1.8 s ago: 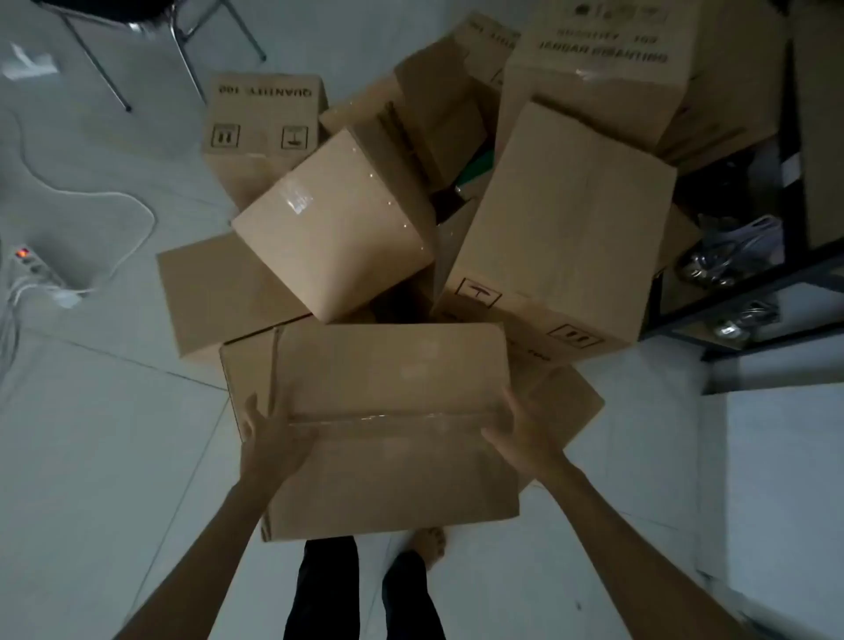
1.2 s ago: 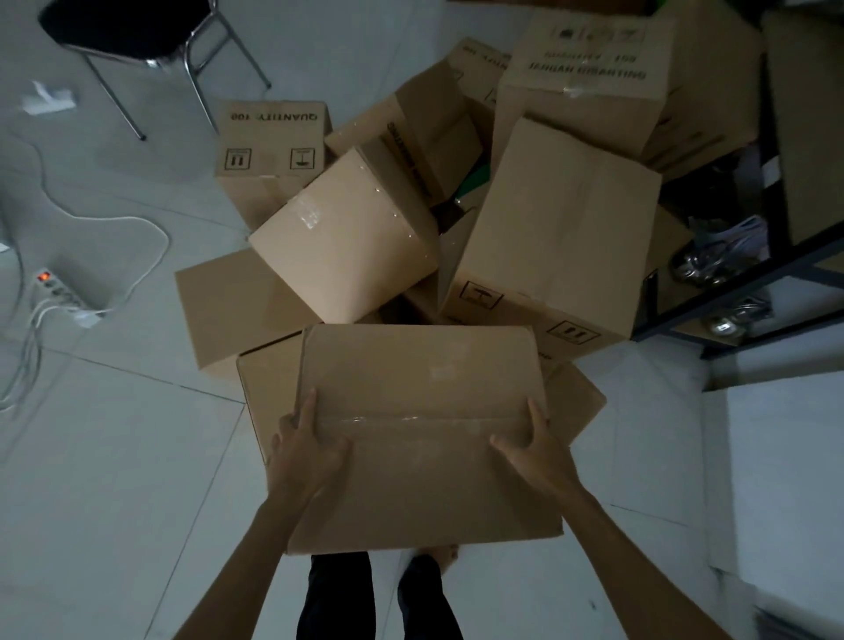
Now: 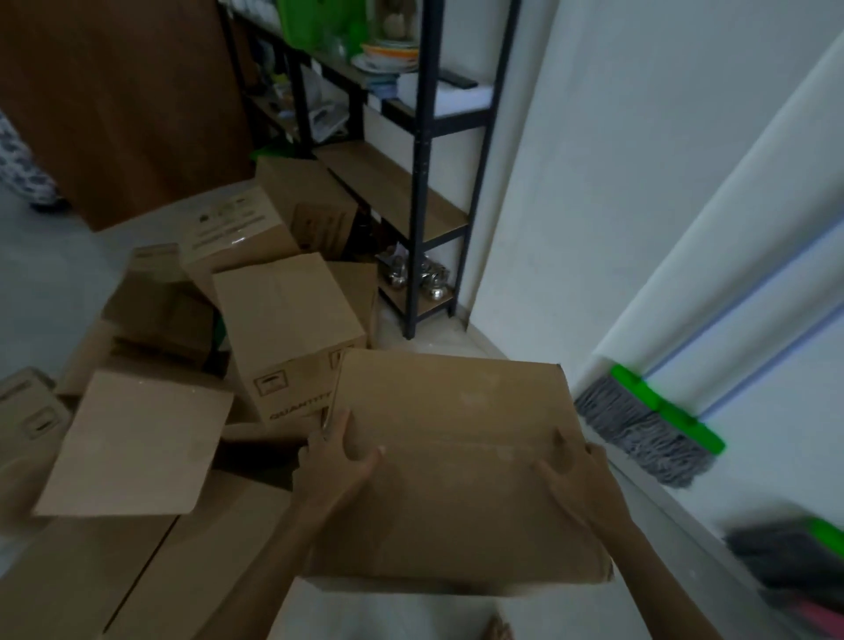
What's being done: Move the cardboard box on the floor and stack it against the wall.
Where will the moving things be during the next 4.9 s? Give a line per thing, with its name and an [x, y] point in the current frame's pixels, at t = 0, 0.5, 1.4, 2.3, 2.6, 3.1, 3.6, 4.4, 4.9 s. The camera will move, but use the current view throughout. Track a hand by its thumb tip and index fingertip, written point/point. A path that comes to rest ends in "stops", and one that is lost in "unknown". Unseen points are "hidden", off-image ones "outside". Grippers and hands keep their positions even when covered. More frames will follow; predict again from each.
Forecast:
plain taped cardboard box: [455, 465] [512, 446] [491, 396] [450, 413] [445, 415] [447, 408] [445, 362] [457, 335] [472, 327]
left hand: [379, 440]/[341, 400] [513, 398]/[474, 359] [484, 292]/[463, 275] [450, 337]/[439, 322] [445, 351]/[431, 330] [478, 396]/[453, 402] [450, 363]/[440, 356] [451, 340]/[440, 333] [417, 327]/[405, 322]
right hand: [532, 456]/[556, 431] [646, 436]/[672, 412] [561, 339]/[580, 330] [501, 394]/[511, 379] [501, 381]/[508, 371] [509, 387]/[505, 363] [494, 359]/[496, 339] [479, 341]/[474, 333] [433, 336]/[424, 325]

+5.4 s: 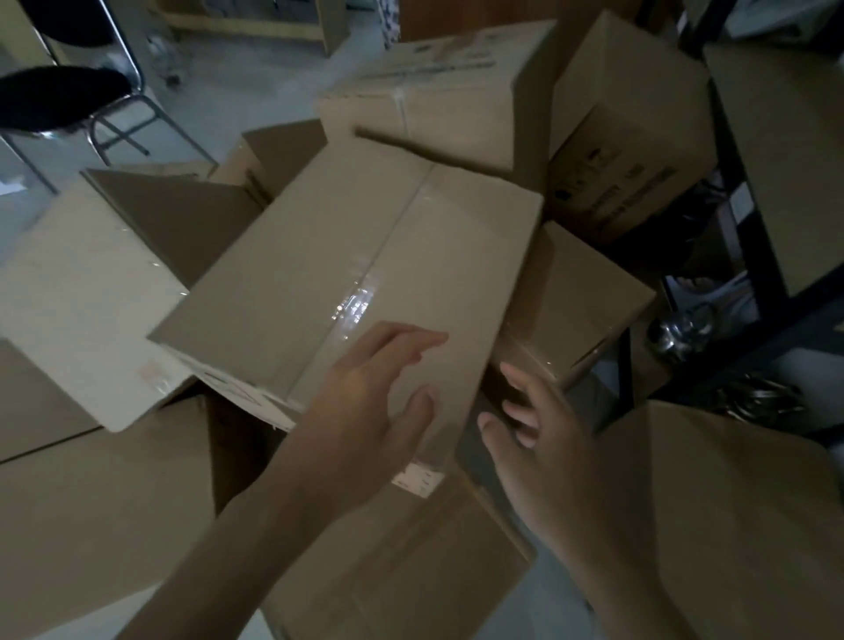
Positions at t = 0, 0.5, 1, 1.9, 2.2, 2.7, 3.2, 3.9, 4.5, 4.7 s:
large taped cardboard box with handling symbols: [363, 290] [379, 299] [399, 328] outside outside outside outside outside outside outside
left hand: [436, 383]/[452, 335] [289, 275]/[268, 232] [311, 284]/[260, 254] outside/[459, 589] outside outside outside outside outside outside
right hand: [481, 413]/[488, 362] [428, 358]/[457, 290] [448, 390]/[495, 324] outside outside outside outside outside outside outside

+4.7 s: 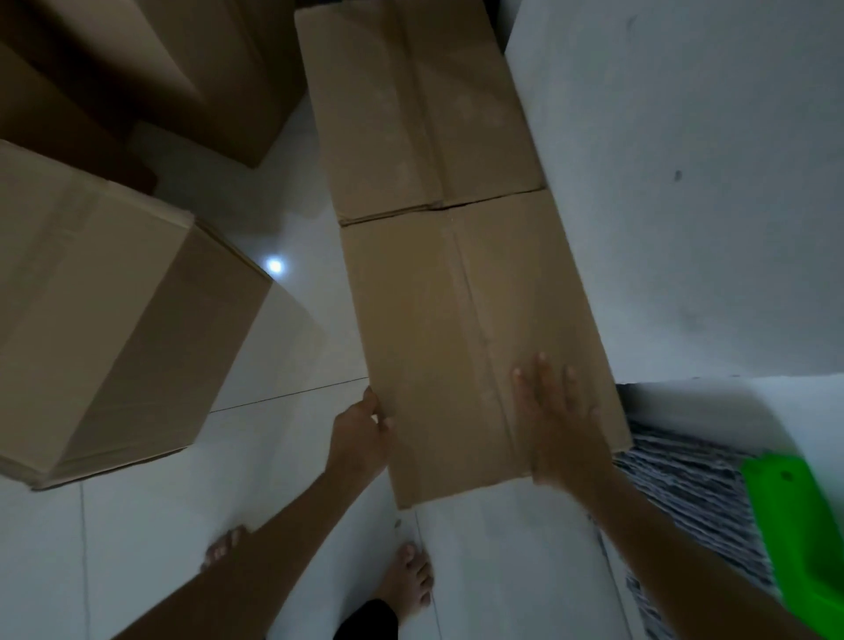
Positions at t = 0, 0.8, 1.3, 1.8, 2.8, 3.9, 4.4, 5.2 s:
smaller taped cardboard box: [99, 317] [99, 317] [127, 304] [155, 361] [227, 506] outside outside [547, 577]
left hand: [381, 418]/[387, 408] [105, 380]/[93, 345] [1, 432]/outside outside outside/[24, 499] outside/[430, 636] outside [427, 625]/[487, 606]
right hand: [517, 463]/[523, 366] [239, 367]/[245, 309] [108, 332]/[115, 291] [117, 320]/[134, 260] [241, 613]/[310, 566] outside outside outside

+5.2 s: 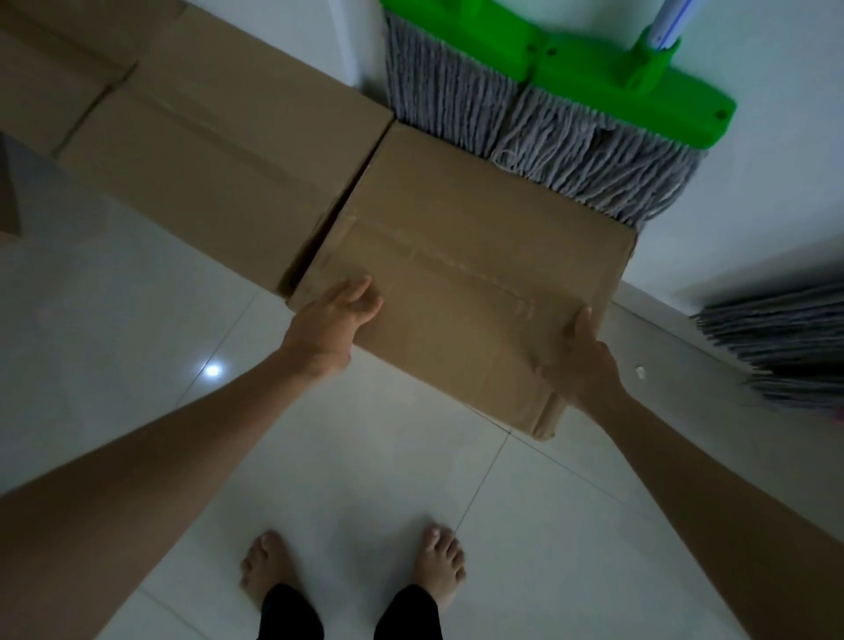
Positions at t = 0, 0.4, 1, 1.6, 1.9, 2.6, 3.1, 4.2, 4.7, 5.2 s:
left hand: [353, 335]/[381, 286] [355, 322]/[340, 233] unknown
right hand: [539, 362]/[585, 307] [475, 342]/[531, 250] unknown

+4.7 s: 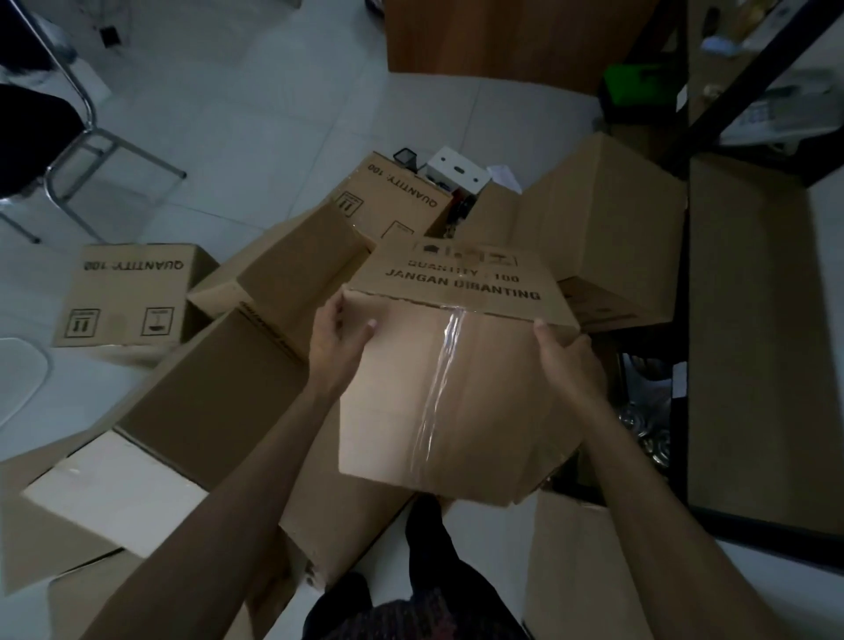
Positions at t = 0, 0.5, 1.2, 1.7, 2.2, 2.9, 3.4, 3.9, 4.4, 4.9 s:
cardboard box printed JANGAN DIBANTING: [455, 369] [424, 374] [406, 377] [415, 351] [417, 349] [451, 375] [474, 472] [550, 621] outside outside
left hand: [374, 320]/[344, 290] [375, 271]/[341, 221] [402, 295]/[382, 259] [384, 353]/[359, 333] [380, 368]/[340, 353] [369, 375]/[339, 322] [360, 524]/[362, 430] outside/[546, 586] outside outside
right hand: [543, 317]/[568, 333] [539, 314]/[576, 317] [512, 331]/[531, 311] [519, 307]/[528, 296] [463, 301]/[464, 256] [517, 385]/[559, 345] outside/[640, 628] outside outside outside

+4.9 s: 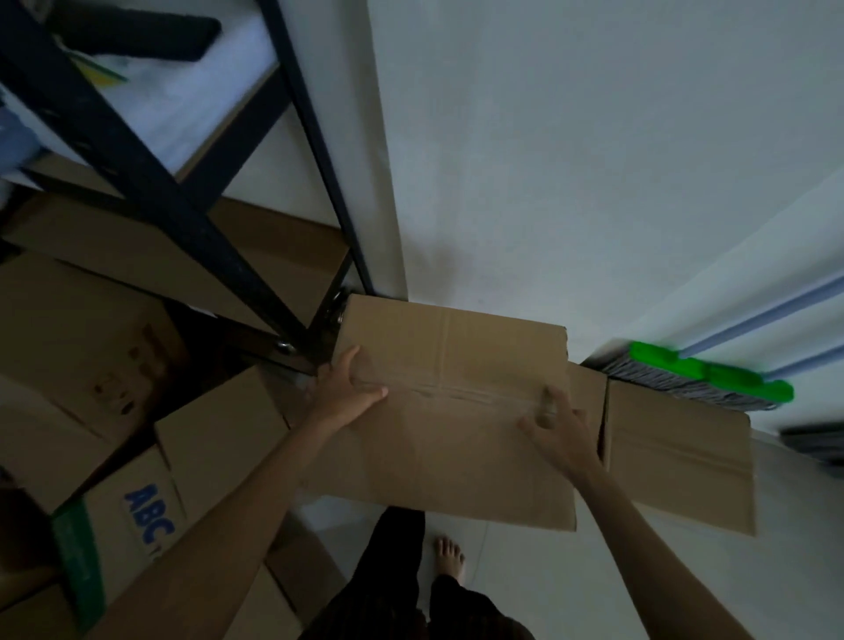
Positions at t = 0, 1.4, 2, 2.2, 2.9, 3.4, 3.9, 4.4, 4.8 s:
cardboard box printed JANGAN DIBANTING: [446, 406] [400, 366] [401, 336] [400, 340] [400, 340] [400, 340] [400, 340] hidden hidden
left hand: [387, 385]/[355, 343] [379, 406]/[372, 357] [370, 390]/[367, 349] [372, 378]/[367, 350] [196, 632]/[161, 595] outside outside outside outside
right hand: [518, 419]/[542, 388] [456, 376]/[477, 342] [454, 356]/[472, 328] [450, 363]/[460, 333] [271, 551]/[257, 523] outside outside outside outside

